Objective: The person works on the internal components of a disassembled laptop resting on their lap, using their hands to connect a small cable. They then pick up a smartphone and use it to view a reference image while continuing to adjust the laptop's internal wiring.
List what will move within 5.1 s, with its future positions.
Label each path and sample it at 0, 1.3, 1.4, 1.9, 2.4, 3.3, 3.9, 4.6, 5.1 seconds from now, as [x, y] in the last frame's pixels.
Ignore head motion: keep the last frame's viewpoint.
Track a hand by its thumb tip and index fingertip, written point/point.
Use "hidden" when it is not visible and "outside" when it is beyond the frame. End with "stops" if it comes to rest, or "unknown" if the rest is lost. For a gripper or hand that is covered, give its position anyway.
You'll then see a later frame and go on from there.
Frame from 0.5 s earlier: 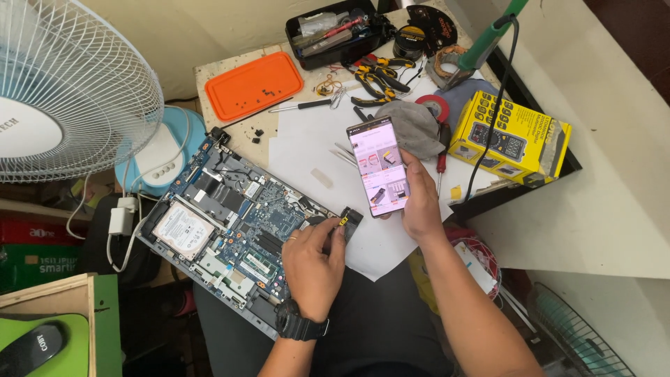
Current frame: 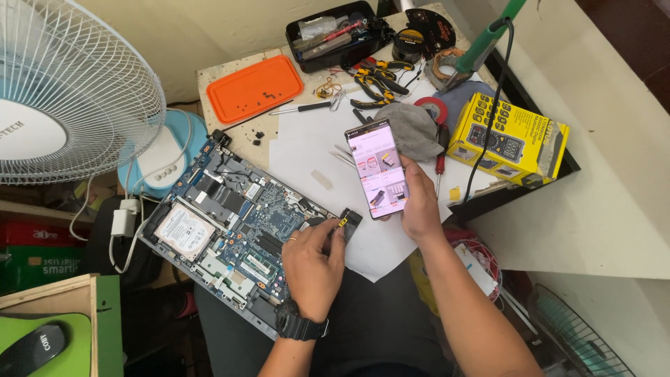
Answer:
right hand: [412, 165]/[390, 152] [400, 175]/[391, 154] [400, 176]/[392, 155] [400, 176]/[391, 154] [409, 176]/[392, 154] [399, 177]/[391, 156] [391, 177]/[390, 155] [395, 175]/[389, 156] [400, 173]/[387, 157]

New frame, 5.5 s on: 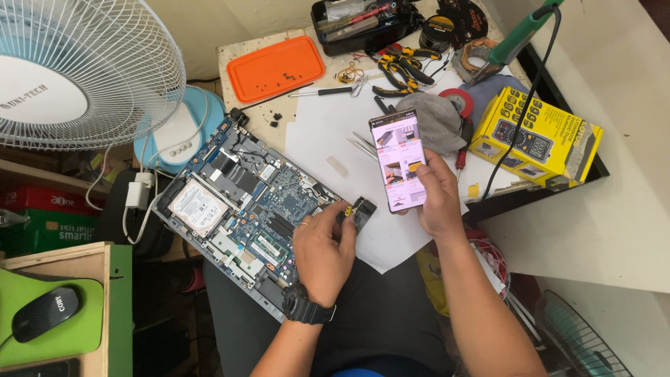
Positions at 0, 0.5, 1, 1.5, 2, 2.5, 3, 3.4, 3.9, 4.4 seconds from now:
right hand: [422, 165]/[408, 148] [424, 167]/[408, 150] [424, 168]/[408, 150] [424, 167]/[407, 148] [425, 167]/[407, 149] [425, 168]/[409, 149] [426, 170]/[408, 149] [426, 170]/[409, 149] [385, 186]/[402, 159] [395, 181]/[403, 157]

